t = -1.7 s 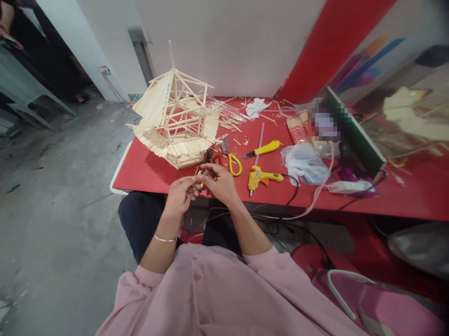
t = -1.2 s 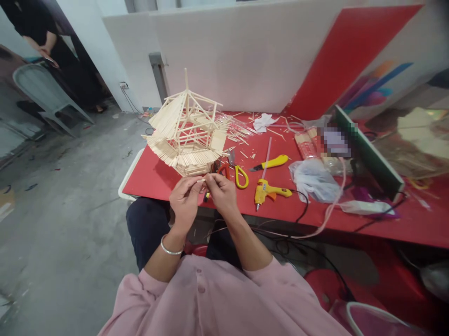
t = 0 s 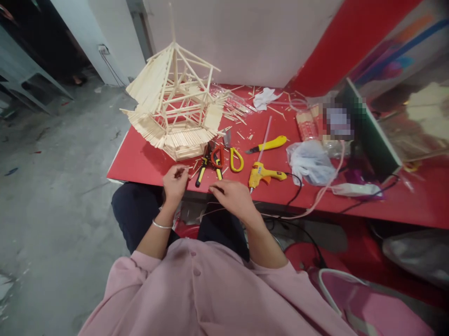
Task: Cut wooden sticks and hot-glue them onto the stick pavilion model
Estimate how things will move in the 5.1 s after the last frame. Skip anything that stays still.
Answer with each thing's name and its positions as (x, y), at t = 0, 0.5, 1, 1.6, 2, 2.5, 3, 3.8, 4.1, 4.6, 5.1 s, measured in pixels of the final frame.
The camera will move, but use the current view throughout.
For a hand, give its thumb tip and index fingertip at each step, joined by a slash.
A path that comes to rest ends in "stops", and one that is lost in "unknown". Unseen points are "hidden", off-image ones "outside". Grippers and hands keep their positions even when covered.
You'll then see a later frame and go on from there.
short wooden stick piece: (180, 173) hidden hidden hidden hidden hidden hidden (196, 168) (201, 167) (221, 155) (222, 147)
left hand: (188, 169)/(187, 168) (188, 168)/(190, 164) (190, 167)/(194, 167) (183, 166)/(188, 159) (182, 167)/(188, 159) (181, 165)/(184, 159) (183, 165)/(187, 164) (197, 170)/(196, 170) (205, 169)/(203, 169) (227, 154)/(231, 153) (227, 148)/(231, 148)
right hand: (212, 188)/(210, 189) (203, 162)/(204, 162) (198, 159)/(198, 161) (199, 158)/(198, 158) (199, 158)/(198, 158) (200, 162)/(199, 160) (206, 163)/(203, 159) (202, 173)/(191, 168) (212, 173)/(199, 165) (253, 135)/(249, 133) (238, 126)/(240, 128)

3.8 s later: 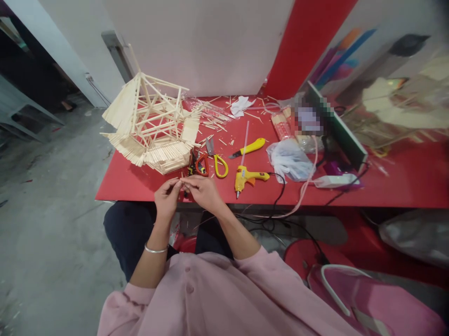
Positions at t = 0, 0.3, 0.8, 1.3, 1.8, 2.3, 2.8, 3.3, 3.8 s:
short wooden stick piece: (181, 180) (185, 178) (204, 164) (204, 156) (214, 148) (211, 145) (207, 157) (207, 157) hidden
left hand: (182, 182)/(181, 182) (188, 180)/(187, 181) (209, 163)/(213, 161) (210, 156)/(213, 156) (219, 144)/(217, 149) (214, 138)/(213, 145) (206, 144)/(210, 148) (209, 143)/(210, 150) (228, 137)/(227, 144)
right hand: (187, 184)/(177, 181) (196, 184)/(183, 177) (232, 141)/(229, 140) (220, 134)/(222, 135) (219, 148)/(214, 149) (215, 146)/(211, 147) (211, 128)/(209, 135) (222, 122)/(222, 121) (270, 127)/(276, 126)

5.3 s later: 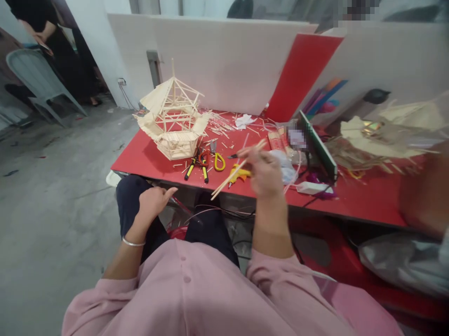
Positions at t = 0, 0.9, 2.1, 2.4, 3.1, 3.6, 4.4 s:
long wooden chopstick: (239, 168) (199, 187) (170, 178) (158, 179) (153, 131) (143, 112) (152, 164)
long wooden chopstick: (240, 171) (198, 187) (169, 178) (157, 179) (154, 133) (140, 111) (148, 165)
left hand: (175, 189)/(166, 202) (180, 157)/(182, 157) (172, 172)/(174, 180) (163, 167)/(164, 175) (160, 131)/(162, 128) (156, 113)/(156, 112) (165, 161)/(164, 162)
right hand: (252, 148)/(245, 157) (197, 167)/(193, 178) (183, 165)/(182, 166) (185, 164)/(183, 166) (157, 127)/(153, 128) (169, 124)/(162, 120) (176, 164)/(171, 163)

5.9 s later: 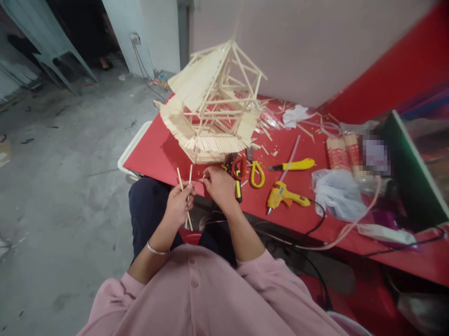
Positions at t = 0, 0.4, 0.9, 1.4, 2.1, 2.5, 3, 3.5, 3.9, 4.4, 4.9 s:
long wooden chopstick: (189, 196) (172, 171) (173, 156) (171, 154) (160, 114) (197, 187) (184, 176) (188, 176) stops
long wooden chopstick: (184, 198) (170, 173) (172, 156) (171, 154) (157, 118) (200, 187) (186, 177) hidden hidden hidden hidden
short wooden stick piece: (202, 180) (224, 122) (203, 108) (199, 107) (194, 106) (239, 164) (224, 188) (222, 187) (222, 188) (225, 190) (225, 190)
left hand: (196, 185)/(194, 186) (194, 161)/(190, 161) (188, 137)/(178, 131) (188, 133)/(180, 127) (188, 112)/(183, 111) (196, 189)/(201, 188) (196, 176)/(198, 168) (221, 193)/(223, 195) (224, 193)/(225, 192) (227, 197)/(227, 190) (225, 198)/(225, 191)
right hand: (201, 178)/(202, 177) (224, 129)/(218, 126) (202, 109)/(199, 91) (198, 109)/(191, 94) (194, 108)/(189, 90) (239, 166)/(247, 151) (226, 187)/(225, 182) (226, 185)/(225, 179) (224, 186)/(225, 179) (230, 189)/(230, 179) (230, 191)/(230, 182)

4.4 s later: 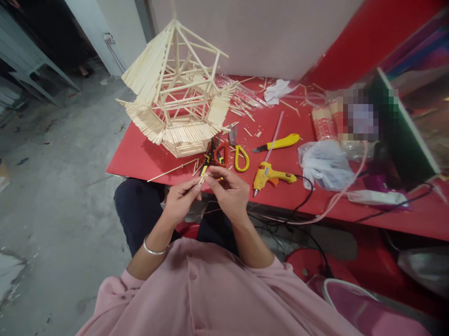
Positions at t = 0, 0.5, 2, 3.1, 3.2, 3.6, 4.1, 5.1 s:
yellow and black cutting pliers: (210, 161) (210, 161) (210, 161) (210, 161) (210, 161) (210, 158) (222, 161) (226, 172)
red and yellow handled scissors: (233, 151) (233, 151) (233, 151) (240, 139) stops
long wooden chopstick: (173, 170) (173, 170) (173, 170) (173, 170) (173, 170) (173, 170) (177, 164) (187, 151)
short wooden stick piece: (203, 178) (203, 178) (177, 173) (180, 175) (181, 175) (189, 173) hidden hidden
left hand: (204, 185)/(207, 178) (203, 187)/(206, 179) (176, 175)/(183, 178) (182, 177)/(186, 181) (182, 177)/(186, 181) (190, 176)/(192, 180) unknown
right hand: (206, 177)/(207, 167) (206, 178)/(207, 170) (188, 171)/(187, 171) (226, 154)/(231, 146) (212, 162)/(225, 149) (197, 170)/(222, 151) (230, 165)/(231, 156) (253, 173)/(211, 173)

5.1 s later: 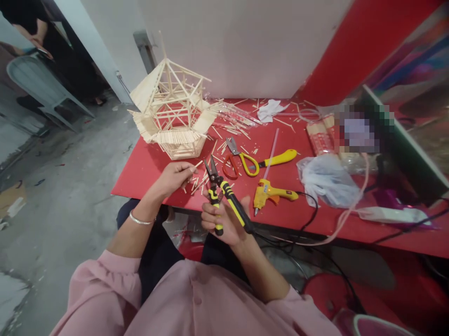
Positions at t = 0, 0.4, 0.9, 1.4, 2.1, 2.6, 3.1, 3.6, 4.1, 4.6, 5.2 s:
yellow and black cutting pliers: (221, 194) (216, 195) (204, 193) (202, 195) (194, 203) (187, 213) (185, 214) (183, 215) (187, 208) (181, 201) (203, 209)
long wooden chopstick: (186, 172) (188, 174) (183, 175) (182, 180) (172, 188) (167, 196) (161, 199) (158, 195) (159, 192) (158, 183) (163, 178)
left hand: (198, 170)/(195, 177) (200, 173)/(195, 182) (195, 177)/(187, 186) (193, 179)/(188, 187) (182, 189)/(171, 199) (180, 198)/(172, 207) (169, 201)/(163, 213) (167, 194)/(164, 204) (173, 189)/(171, 193) (170, 181)/(169, 183) (178, 177)/(177, 179)
right hand: (247, 195)/(207, 194) (208, 217)/(199, 196) (200, 218)/(197, 189) (202, 221)/(200, 205) (196, 229)/(188, 208) (190, 239)/(183, 215) unknown

